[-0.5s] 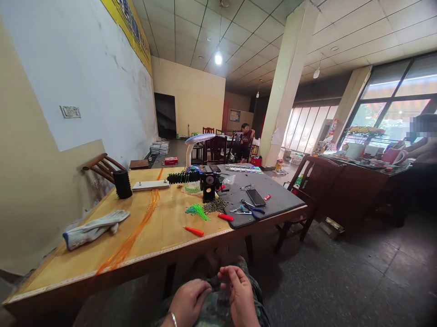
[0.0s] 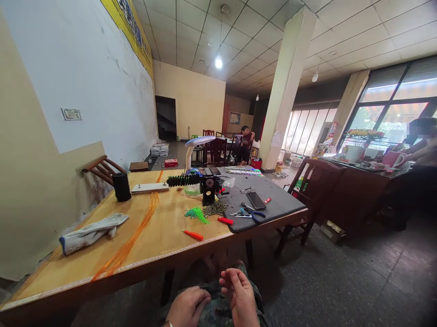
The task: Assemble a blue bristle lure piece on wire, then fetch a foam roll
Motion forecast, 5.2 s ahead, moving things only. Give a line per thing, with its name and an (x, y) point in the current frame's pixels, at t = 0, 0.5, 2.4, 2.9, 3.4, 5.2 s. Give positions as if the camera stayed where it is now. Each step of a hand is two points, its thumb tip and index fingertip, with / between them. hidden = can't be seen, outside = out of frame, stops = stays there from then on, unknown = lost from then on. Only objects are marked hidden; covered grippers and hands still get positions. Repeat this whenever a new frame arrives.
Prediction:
left hand: (206, 296)/(209, 304) (214, 287)/(217, 281) unknown
right hand: (232, 270)/(228, 273) (221, 278)/(220, 288) (217, 291)/(217, 291) unknown

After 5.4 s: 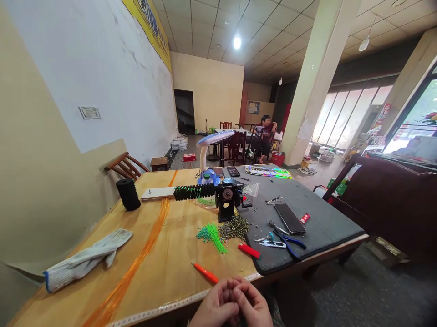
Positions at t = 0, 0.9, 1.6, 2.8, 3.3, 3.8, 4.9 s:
red lighter: (249, 251) (249, 251) (249, 251) (247, 250) (243, 264) (238, 283) (232, 297)
left hand: (242, 311)/(240, 291) (204, 289)/(209, 293) (217, 289)/(220, 285) unknown
right hand: (236, 291)/(233, 296) (230, 252)/(229, 256) (220, 287)/(225, 290) (254, 255)/(248, 246) unknown

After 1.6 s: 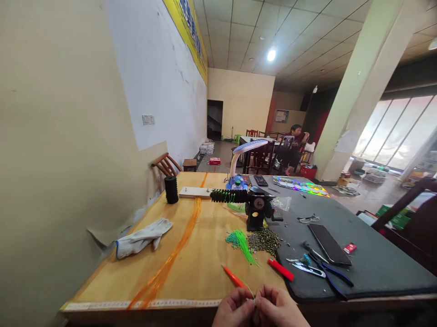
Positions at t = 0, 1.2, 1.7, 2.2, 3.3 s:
red lighter: (281, 270) (275, 268) (273, 282) (270, 303) (262, 316)
right hand: (252, 300)/(257, 305) (284, 277)/(277, 264) unknown

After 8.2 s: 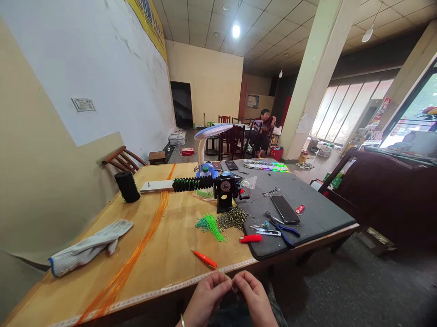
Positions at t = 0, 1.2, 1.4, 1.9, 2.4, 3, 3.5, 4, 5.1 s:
thin green lure stem: (231, 282) (226, 281) (230, 286) (222, 278) (197, 254) (227, 293) (221, 313) (216, 315) outside
left hand: (234, 279)/(228, 290) (240, 293)/(229, 301) (232, 281)/(227, 290) (223, 274)/(217, 281) (202, 258)/(200, 261) (244, 315)/(233, 319) outside outside outside
right hand: (236, 275)/(234, 287) (233, 282)/(233, 289) (235, 290)/(231, 285) (213, 300)/(210, 294) (226, 307)/(225, 317) (241, 304)/(237, 301) (254, 293)/(250, 295) (257, 305)/(252, 306) outside

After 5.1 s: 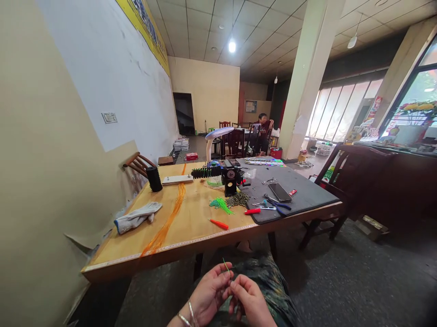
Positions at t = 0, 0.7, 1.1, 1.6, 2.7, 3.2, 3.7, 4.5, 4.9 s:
thin green lure stem: (226, 267) (227, 265) (227, 264) (227, 262) (223, 255) (223, 251) stops
left hand: (233, 272)/(229, 267) (234, 272)/(231, 266) (234, 273)/(231, 266) (235, 273)/(232, 267) (234, 268)/(229, 261) stops
right hand: (231, 279)/(232, 292) (232, 280)/(233, 292) (232, 280)/(233, 292) (233, 280)/(233, 291) (233, 278)/(232, 284) (229, 278)/(233, 284) stops

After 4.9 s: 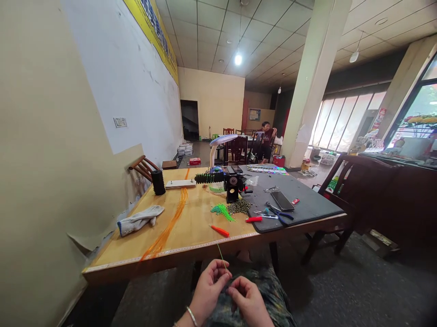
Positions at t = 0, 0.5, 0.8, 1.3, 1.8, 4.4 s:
thin green lure stem: (222, 257) (223, 257) (224, 257) (235, 266) (238, 263) (226, 260)
left hand: (233, 274)/(228, 267) (230, 276)/(228, 269) (231, 279)/(229, 270) (231, 299)/(233, 290) (232, 290)/(236, 278) (226, 262)/(221, 268)

